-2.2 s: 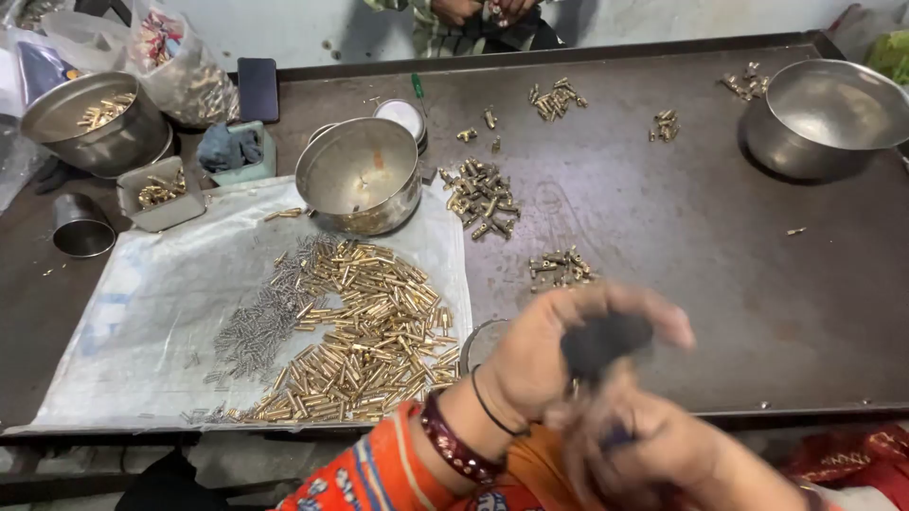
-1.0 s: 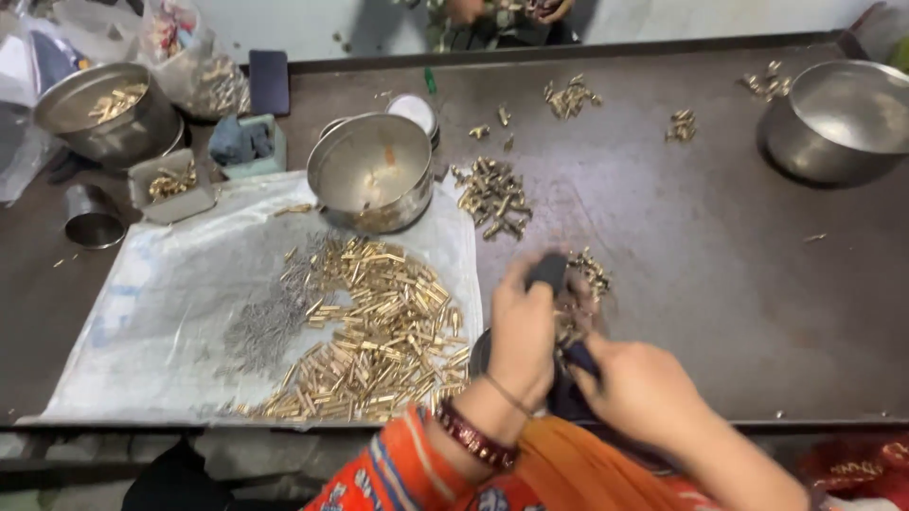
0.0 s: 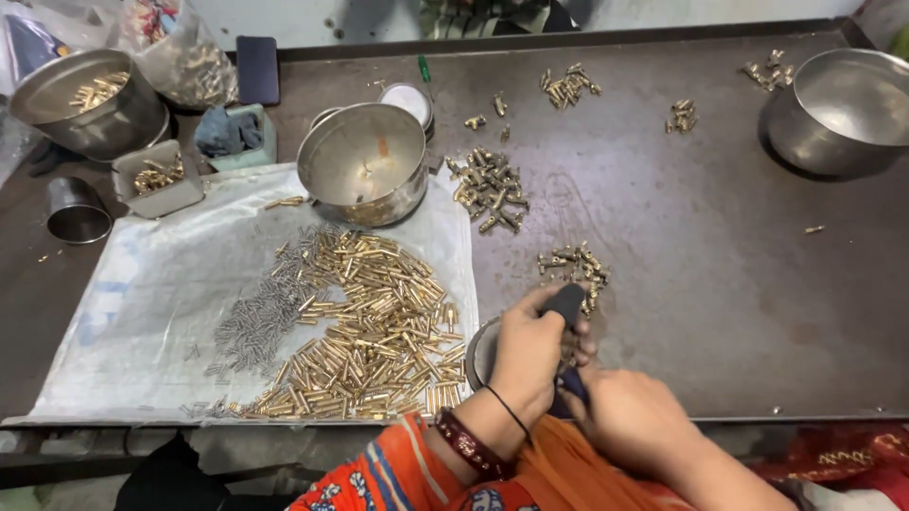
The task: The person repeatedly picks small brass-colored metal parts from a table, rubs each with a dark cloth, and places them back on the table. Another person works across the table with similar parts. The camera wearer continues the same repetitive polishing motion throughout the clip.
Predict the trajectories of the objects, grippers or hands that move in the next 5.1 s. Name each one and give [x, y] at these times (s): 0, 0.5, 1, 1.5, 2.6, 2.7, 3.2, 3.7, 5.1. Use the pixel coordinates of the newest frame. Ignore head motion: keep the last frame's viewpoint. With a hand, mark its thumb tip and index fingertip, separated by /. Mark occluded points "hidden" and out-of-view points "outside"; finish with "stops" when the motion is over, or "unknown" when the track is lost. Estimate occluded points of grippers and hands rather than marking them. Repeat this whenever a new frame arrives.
dark blue cloth-wrapped tool: [572, 386] [617, 367] [642, 368] [667, 361] [625, 404] [649, 399] [635, 370] [617, 380] [610, 418]
small brass fitting: [568, 349] [605, 332] [510, 262] hidden hidden hidden hidden hidden hidden
small brass fitting: hidden hidden hidden hidden [605, 353] [589, 354] [613, 341] [603, 337] [582, 360]
left hand: [575, 305]/[591, 285] [586, 315]/[607, 291] [494, 259]/[503, 233] [528, 263]/[536, 249] [637, 400]/[668, 376] [593, 294]/[616, 282] [637, 296]/[669, 258] [612, 321]/[662, 276] [618, 296]/[647, 294]
right hand: [569, 398]/[586, 399] [598, 365]/[608, 336] [615, 381]/[607, 386] [638, 366]/[631, 366] [607, 408]/[623, 392] [617, 397]/[625, 384] [599, 375]/[618, 350] [590, 387]/[602, 358] [589, 430]/[582, 444]

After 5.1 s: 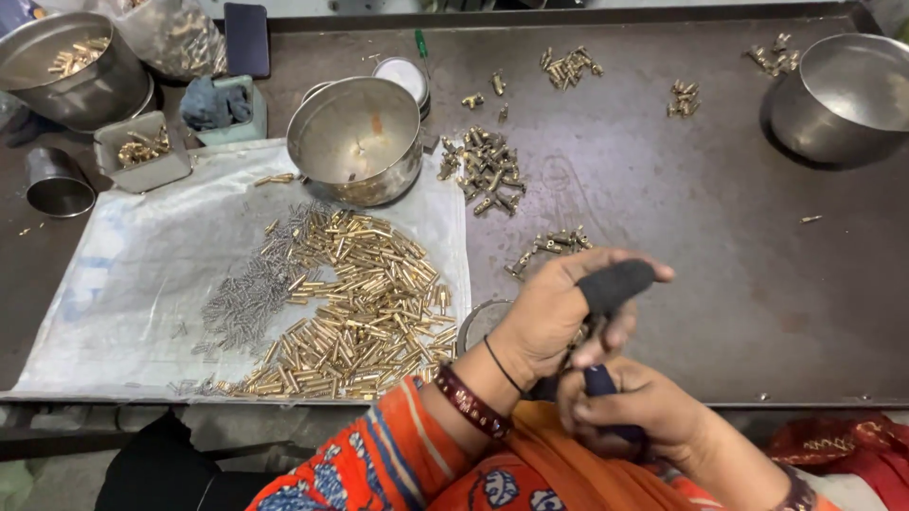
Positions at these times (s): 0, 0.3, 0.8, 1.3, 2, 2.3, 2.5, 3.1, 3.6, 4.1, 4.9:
dark blue cloth-wrapped tool: [606, 397] [576, 360] [579, 353] [588, 335] [615, 368] [619, 367] [615, 363] [642, 362] [606, 366] [576, 371] [572, 363]
small brass fitting: [582, 338] [569, 330] [576, 314] [583, 297] [586, 313] [486, 294] [502, 281] hidden hidden hidden hidden
small brass fitting: hidden hidden hidden hidden hidden hidden hidden hidden [568, 300] [566, 342] [556, 334]
left hand: [622, 274]/[651, 274] [564, 275]/[580, 267] [568, 276]/[581, 262] [577, 248]/[587, 233] [565, 300]/[587, 275] [481, 264]/[489, 267] [498, 252]/[497, 254] [524, 258]/[521, 244] [558, 279]/[573, 269] [586, 261]/[600, 262] [559, 280]/[587, 266]
right hand: [584, 408]/[577, 421] [569, 369]/[585, 354] [576, 359]/[590, 349] [583, 347]/[603, 334] [587, 371]/[578, 376] [597, 380]/[585, 385] [590, 375]/[581, 381] [615, 364]/[604, 369] [580, 374]/[575, 379] [547, 381]/[554, 383] [562, 374]/[582, 372]

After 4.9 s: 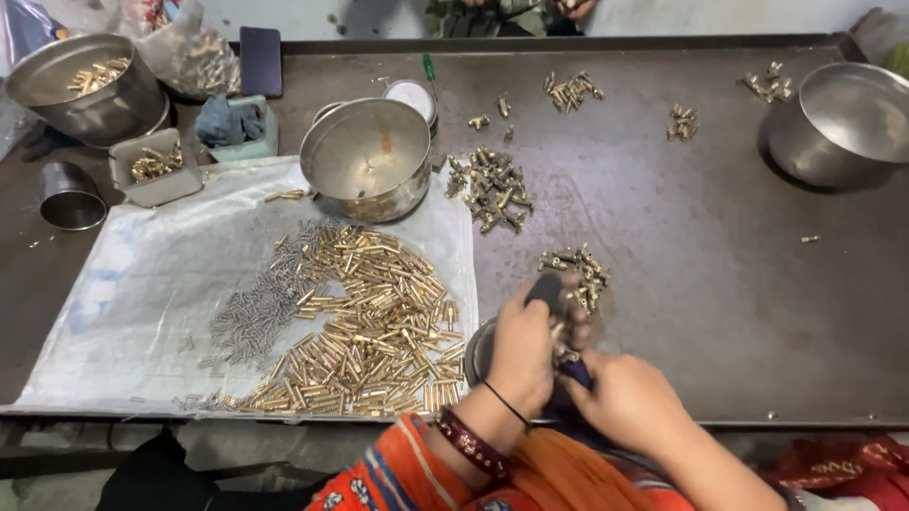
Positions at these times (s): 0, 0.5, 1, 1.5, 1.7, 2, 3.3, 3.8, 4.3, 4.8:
dark blue cloth-wrapped tool: [577, 372] [582, 367] [572, 369] [577, 363] [553, 437] [602, 363] [649, 359] [638, 371] [657, 375] [611, 368]
small brass fitting: [562, 341] [574, 340] [561, 344] [560, 332] [575, 319] [591, 305] hidden hidden hidden hidden
left hand: [565, 288]/[591, 274] [560, 287]/[576, 272] [560, 271]/[580, 267] [554, 276]/[576, 260] [603, 279]/[633, 294] [513, 277]/[550, 285] [547, 310]/[553, 297] [543, 312]/[551, 305] [546, 309]/[548, 292] [534, 338]/[545, 318]
right hand: [567, 382]/[587, 380] [581, 378]/[598, 373] [567, 377]/[583, 357] [566, 372]/[583, 371] [547, 456]/[534, 437] [570, 360]/[571, 372] [628, 360]/[620, 369] [617, 375]/[611, 390] [646, 386]/[652, 346] [597, 377]/[595, 332]

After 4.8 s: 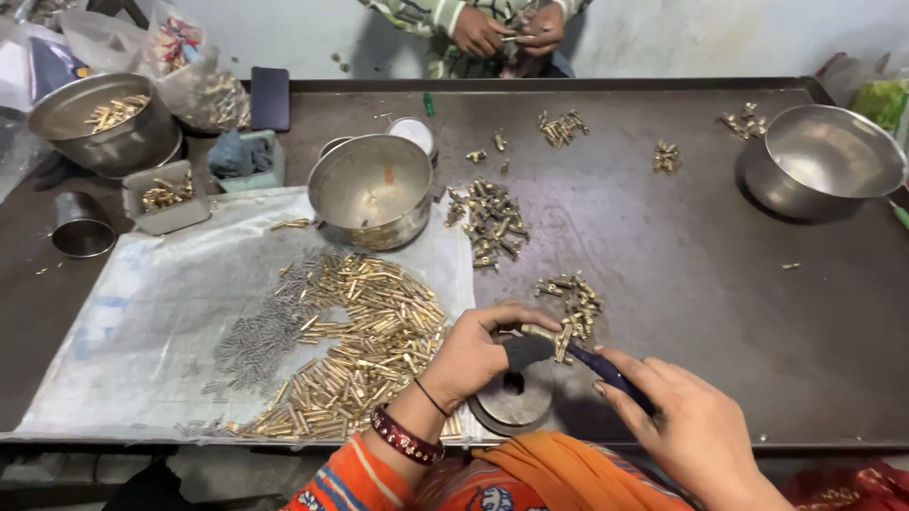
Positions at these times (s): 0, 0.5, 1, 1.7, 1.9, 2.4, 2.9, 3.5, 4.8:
dark blue cloth-wrapped tool: [616, 379] [513, 347] [501, 372] [508, 353] [532, 404] [581, 445] [611, 459] [543, 442] [536, 359]
small brass fitting: [554, 338] [454, 336] [465, 314] [499, 338] [509, 344] [542, 400] [527, 396] [510, 393] [531, 329]
left hand: [542, 349]/[553, 331] [469, 297]/[480, 284] [488, 265]/[531, 253] [495, 273]/[508, 267] [531, 290]/[553, 292] [547, 323]/[564, 321] [608, 332]/[638, 334] [554, 326]/[577, 329] [513, 280]/[517, 269]
right hand: [603, 388]/[601, 344] [496, 368]/[495, 334] [467, 366]/[474, 377] [502, 363]/[517, 353] [498, 423]/[499, 433] [546, 451]/[545, 455] [577, 476]/[574, 480] [504, 436]/[503, 444] [538, 368]/[549, 349]

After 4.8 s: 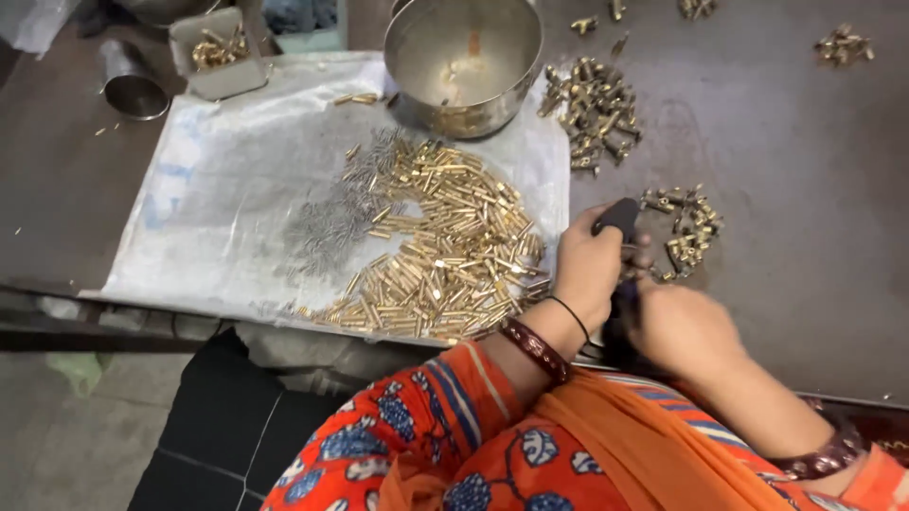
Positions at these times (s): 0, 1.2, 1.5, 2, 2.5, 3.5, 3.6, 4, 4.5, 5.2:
dark blue cloth-wrapped tool: [626, 301] [662, 318] [678, 310] [696, 345] [738, 311] [690, 315] [672, 311] [643, 336] [606, 360] [628, 313]
small brass fitting: [629, 270] [669, 273] [677, 279] [685, 268] hidden hidden hidden hidden hidden hidden
small brass fitting: hidden hidden hidden hidden hidden [621, 191] [611, 198] [611, 274] [594, 311] [626, 271]
left hand: [618, 212]/[623, 197] [656, 257]/[684, 222] [640, 282]/[665, 249] [646, 297]/[693, 258] [561, 159]/[553, 127] [594, 216]/[618, 198] [591, 222]/[608, 206] [601, 289]/[611, 278] [652, 239]/[686, 240] [632, 207]/[646, 187]
right hand: [627, 312]/[644, 292] [627, 318]/[638, 327] [665, 314]/[682, 292] [673, 349]/[657, 353] [702, 310]/[683, 318] [657, 321]/[646, 315] [639, 318]/[632, 318] [606, 334]/[602, 338] [560, 347]/[561, 356] [597, 317]/[594, 325]

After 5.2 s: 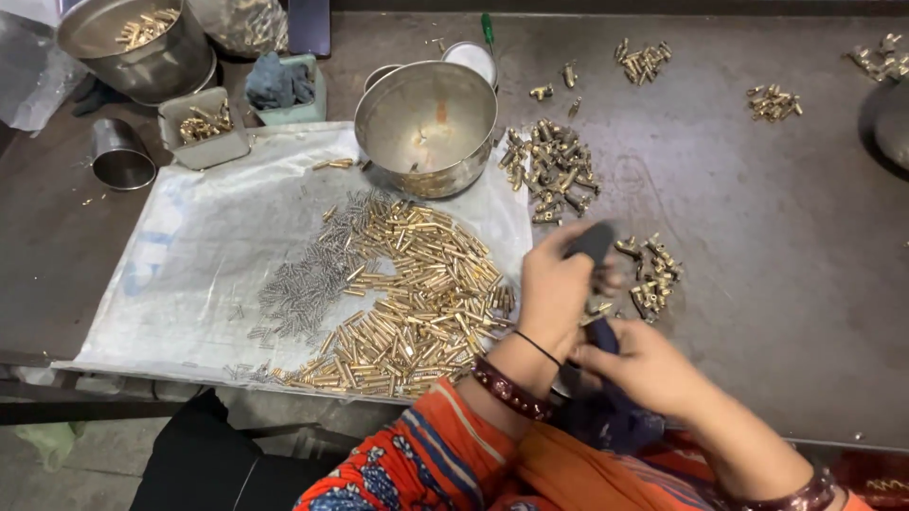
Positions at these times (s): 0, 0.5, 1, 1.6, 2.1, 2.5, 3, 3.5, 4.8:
dark blue cloth-wrapped tool: [605, 349] [608, 328] [599, 336] [602, 343] [592, 341] [603, 329] [623, 310] [668, 359] [665, 341]
small brass fitting: [596, 308] [596, 295] [594, 306] hidden hidden hidden [614, 289] hidden hidden
left hand: [595, 247]/[607, 228] [589, 247]/[610, 223] [590, 260]/[611, 230] [651, 275]/[670, 249] [609, 249]/[628, 261] [603, 244]/[613, 240] [598, 266]/[613, 248] [566, 194]/[567, 199] [594, 283]/[605, 281]
right hand: [576, 354]/[575, 363] [589, 330]/[613, 321] [597, 345]/[617, 342] [584, 344]/[605, 305] [570, 361]/[574, 363] [599, 343]/[608, 337] [611, 316]/[630, 304] [635, 369]/[623, 374] [640, 353]/[626, 333]

